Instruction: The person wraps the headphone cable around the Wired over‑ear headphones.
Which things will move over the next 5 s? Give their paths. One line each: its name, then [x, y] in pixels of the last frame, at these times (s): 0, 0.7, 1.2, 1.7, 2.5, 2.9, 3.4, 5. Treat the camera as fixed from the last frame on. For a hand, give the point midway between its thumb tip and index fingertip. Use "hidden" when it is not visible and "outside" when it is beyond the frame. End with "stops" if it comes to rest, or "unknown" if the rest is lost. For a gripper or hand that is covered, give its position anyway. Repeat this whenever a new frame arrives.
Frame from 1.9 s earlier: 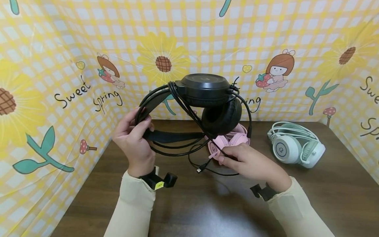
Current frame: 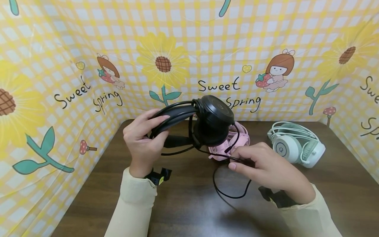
black wired over-ear headset: [197, 125] [208, 144] [210, 156] [213, 161] [216, 177] [220, 185] [224, 190] [224, 162]
left hand: [161, 121] [180, 134] [188, 142] [190, 147] [190, 157] [192, 163] [192, 165] [169, 133]

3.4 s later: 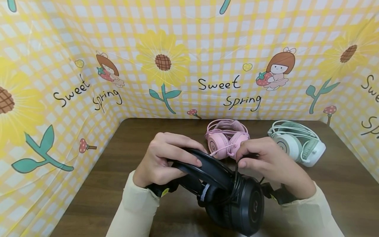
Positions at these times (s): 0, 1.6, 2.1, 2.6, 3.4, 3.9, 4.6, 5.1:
black wired over-ear headset: [224, 190] [224, 161] [212, 134] [204, 122] [185, 108] [177, 106] [182, 110] [197, 122]
left hand: [192, 164] [169, 132] [154, 118] [145, 113] [132, 110] [128, 109] [140, 110] [158, 115]

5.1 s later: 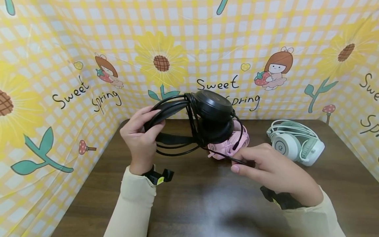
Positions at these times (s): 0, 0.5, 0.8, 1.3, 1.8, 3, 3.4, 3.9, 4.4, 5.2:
black wired over-ear headset: [194, 122] [207, 136] [211, 148] [215, 167] [214, 174] [212, 178] [206, 168] [200, 165] [201, 165] [200, 163]
left hand: [155, 115] [173, 124] [181, 131] [191, 146] [196, 153] [187, 155] [176, 144] [171, 140] [172, 139] [168, 136]
right hand: [229, 169] [229, 171] [229, 170] [227, 175] [224, 178] [223, 161] [211, 151] [208, 162] [207, 157] [209, 151]

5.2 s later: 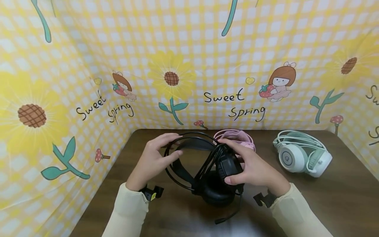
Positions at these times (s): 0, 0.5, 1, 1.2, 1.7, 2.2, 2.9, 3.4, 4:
black wired over-ear headset: [206, 169] [209, 166] [205, 154] [201, 149] [190, 148] [182, 152] [175, 151] stops
left hand: [177, 144] [171, 146] [164, 153] [166, 156] [165, 152] [156, 149] [149, 145] [148, 142] [149, 139]
right hand: [215, 158] [218, 155] [219, 144] [217, 141] [204, 140] [194, 142] [184, 144] [180, 145] [177, 144]

